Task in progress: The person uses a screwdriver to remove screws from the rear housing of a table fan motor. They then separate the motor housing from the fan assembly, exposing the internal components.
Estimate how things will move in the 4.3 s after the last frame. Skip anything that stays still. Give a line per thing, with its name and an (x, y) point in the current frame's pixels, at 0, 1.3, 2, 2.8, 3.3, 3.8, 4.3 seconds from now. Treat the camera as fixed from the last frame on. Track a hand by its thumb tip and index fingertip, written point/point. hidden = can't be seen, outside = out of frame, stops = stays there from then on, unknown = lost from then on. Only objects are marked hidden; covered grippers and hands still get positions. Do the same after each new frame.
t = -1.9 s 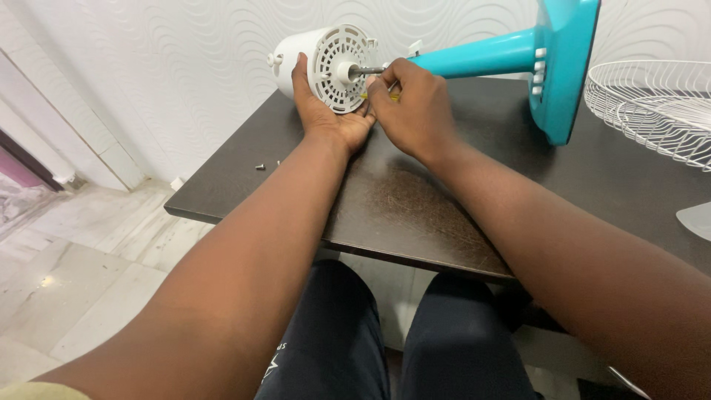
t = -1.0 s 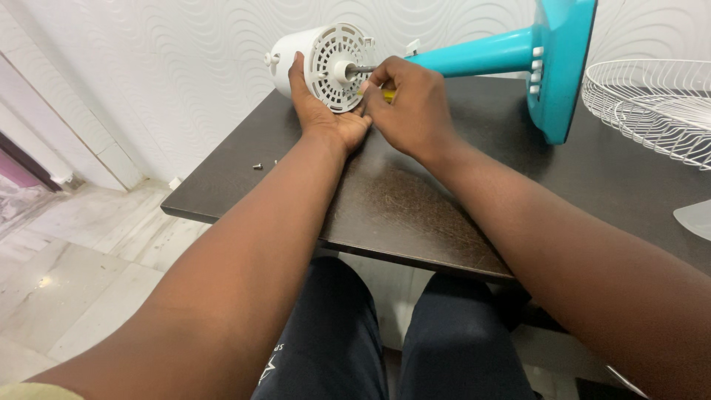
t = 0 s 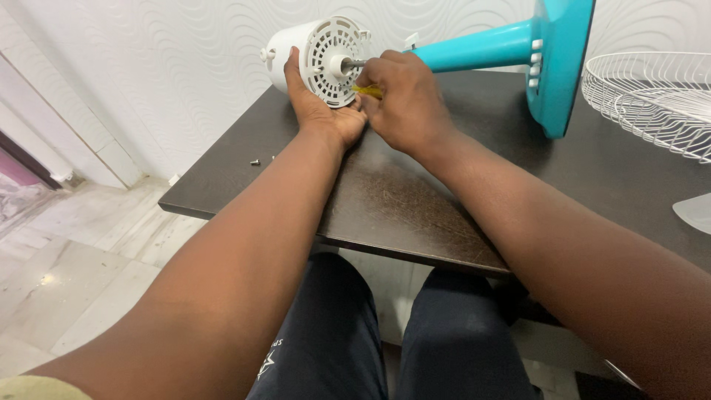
yellow-handled screwdriver: (372, 91) (372, 94) (376, 90) (374, 92) (365, 88) (389, 84) (379, 83)
right hand: (359, 98)/(366, 87) (373, 77)/(377, 100) (359, 89)/(369, 80) (364, 95)/(372, 81) (373, 82)/(378, 84) (365, 69)/(378, 76) (369, 88)/(378, 79)

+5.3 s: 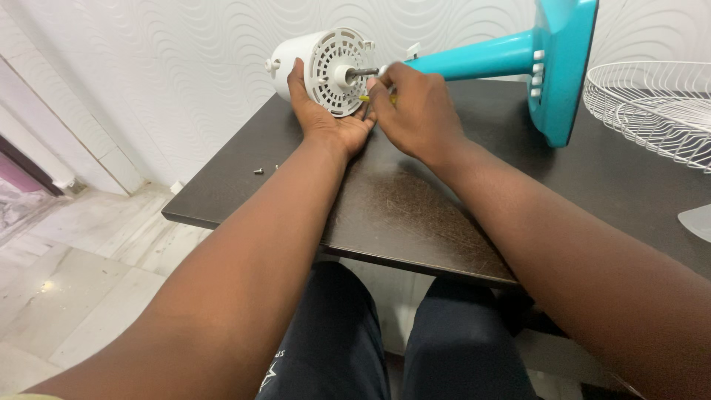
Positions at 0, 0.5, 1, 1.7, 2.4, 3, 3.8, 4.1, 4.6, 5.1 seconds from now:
white fan motor housing: (298, 68) (298, 67) (299, 67) (298, 68) (299, 68) (301, 67) (322, 50) (325, 48) (324, 39) (336, 33)
round white vented motor cover: (340, 73) (341, 73) (341, 73) (341, 73) (341, 74) (344, 73) (366, 71) (364, 68) (362, 68) (372, 63)
left hand: (295, 65)/(333, 62) (293, 64)/(335, 56) (294, 64)/(334, 59) (294, 65)/(335, 59) (293, 63)/(335, 55) (296, 62)/(339, 56) (315, 49)/(347, 56) (310, 52)/(349, 56) (299, 46)/(342, 51) (303, 51)/(342, 59)
right hand: (376, 89)/(385, 97) (368, 106)/(372, 96) (366, 101)/(382, 97) (371, 100)/(371, 77) (370, 103)/(375, 81) (369, 105)/(376, 82) (390, 76)/(395, 90) (383, 79)/(385, 104) (379, 87)/(373, 111) (391, 78)/(382, 101)

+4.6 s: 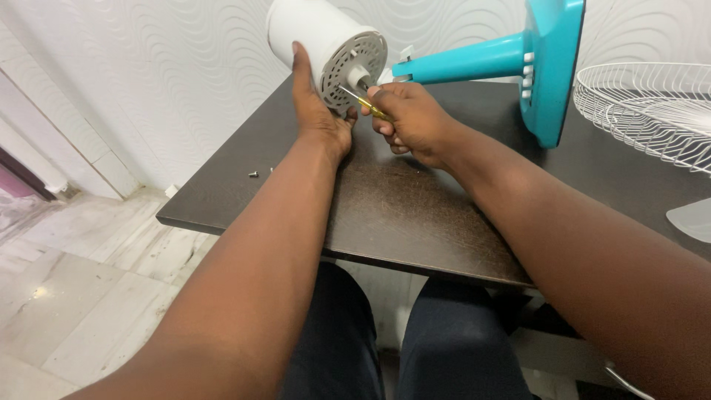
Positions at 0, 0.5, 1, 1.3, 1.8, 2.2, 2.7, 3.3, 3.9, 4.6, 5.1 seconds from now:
yellow-handled screwdriver: (373, 109) (384, 100) (389, 97) (387, 101) (401, 92) (413, 84) (416, 66) (417, 59) (437, 56) (457, 48) (460, 49)
white fan motor housing: (317, 42) (328, 36) (339, 39) (343, 62) (345, 65) (344, 65) (343, 67) (347, 64) (346, 65) (335, 74) (335, 72)
round white vented motor cover: (354, 70) (365, 65) (371, 65) (376, 80) (378, 87) (376, 88) (378, 91) (379, 94) (380, 97) (400, 105) (400, 106)
left hand: (292, 49)/(335, 54) (296, 54)/(335, 61) (315, 54)/(341, 73) (325, 68)/(333, 94) (330, 78)/(334, 99) (332, 75)/(337, 97) (323, 71)/(341, 95) (326, 77)/(337, 99) (324, 76)/(332, 96) (313, 75)/(318, 96) (317, 72)/(304, 87)
right hand: (371, 89)/(366, 112) (383, 80)/(374, 103) (390, 78)/(382, 98) (389, 88)/(382, 106) (378, 101)/(386, 126) (383, 102)/(415, 117) (386, 97)/(401, 74) (387, 109)/(415, 79) (399, 77)/(425, 68) (427, 85)/(442, 65) (427, 83)/(446, 72)

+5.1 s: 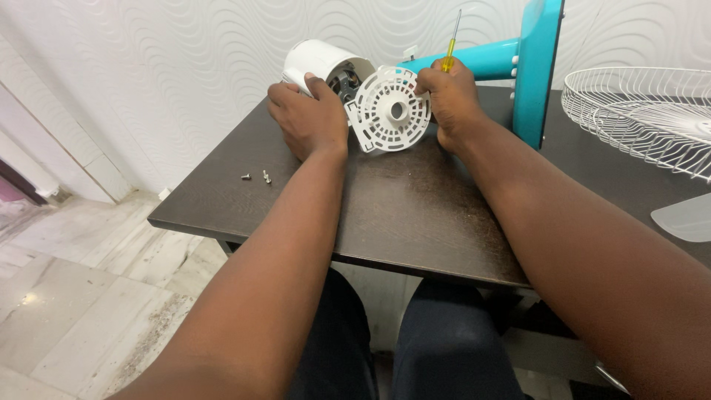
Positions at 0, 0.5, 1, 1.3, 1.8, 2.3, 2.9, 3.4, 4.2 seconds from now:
yellow-handled screwdriver: (450, 53) (458, 56) (458, 58) (453, 61) (456, 63) (454, 61) (452, 62) (451, 65) (453, 68)
left hand: (309, 76)/(296, 90) (373, 69)/(367, 75) (376, 68)/(385, 78) (370, 72)/(376, 78) (386, 76)/(390, 62) (391, 97)/(396, 88) (381, 85)/(393, 77) (381, 86)/(395, 77) (389, 89)/(387, 79)
right hand: (418, 86)/(437, 76) (423, 81)/(432, 74) (422, 80)/(427, 70) (419, 84)/(422, 75) (420, 82)/(426, 73) (421, 84)/(432, 75) (418, 78)/(417, 76) stops

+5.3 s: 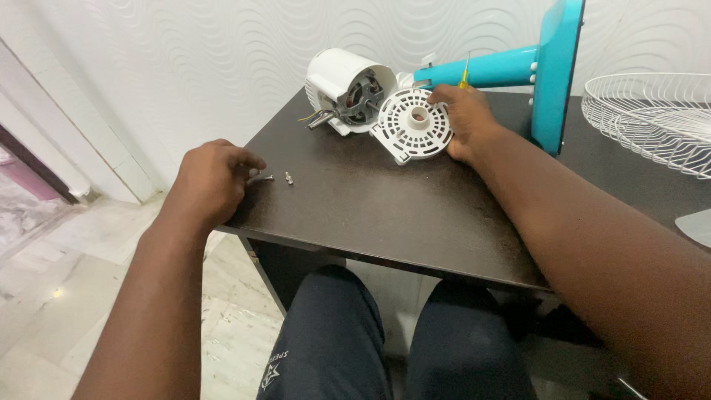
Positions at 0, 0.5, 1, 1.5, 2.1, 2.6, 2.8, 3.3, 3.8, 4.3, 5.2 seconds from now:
left hand: (245, 168)/(262, 165) (252, 171)/(256, 156) (270, 179)/(265, 177) (268, 178)/(266, 177) (269, 183)/(264, 180) (266, 179)/(257, 178) (262, 180)/(265, 180) (265, 178)/(256, 180) (261, 186)/(240, 174) (262, 164)/(261, 170) (258, 172)/(243, 169)

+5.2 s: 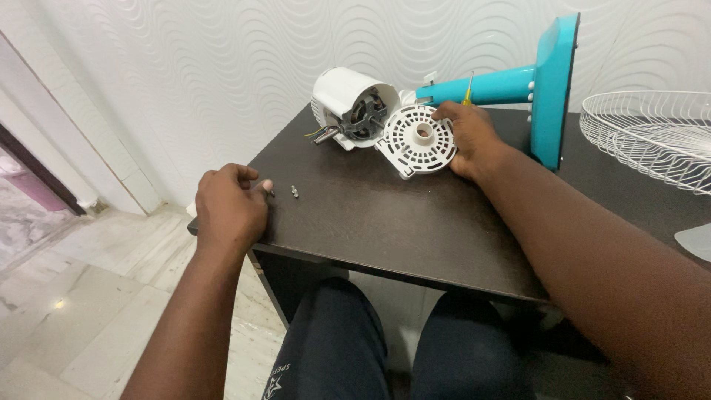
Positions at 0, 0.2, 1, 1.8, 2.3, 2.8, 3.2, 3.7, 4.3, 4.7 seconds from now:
left hand: (267, 185)/(253, 182) (270, 189)/(258, 187) (272, 194)/(264, 197) (278, 192)/(268, 194) (271, 198)/(275, 195) (270, 186)/(262, 195) (278, 191)/(265, 193) (273, 179)/(260, 179) (276, 173)/(264, 177) (255, 169)/(261, 167)

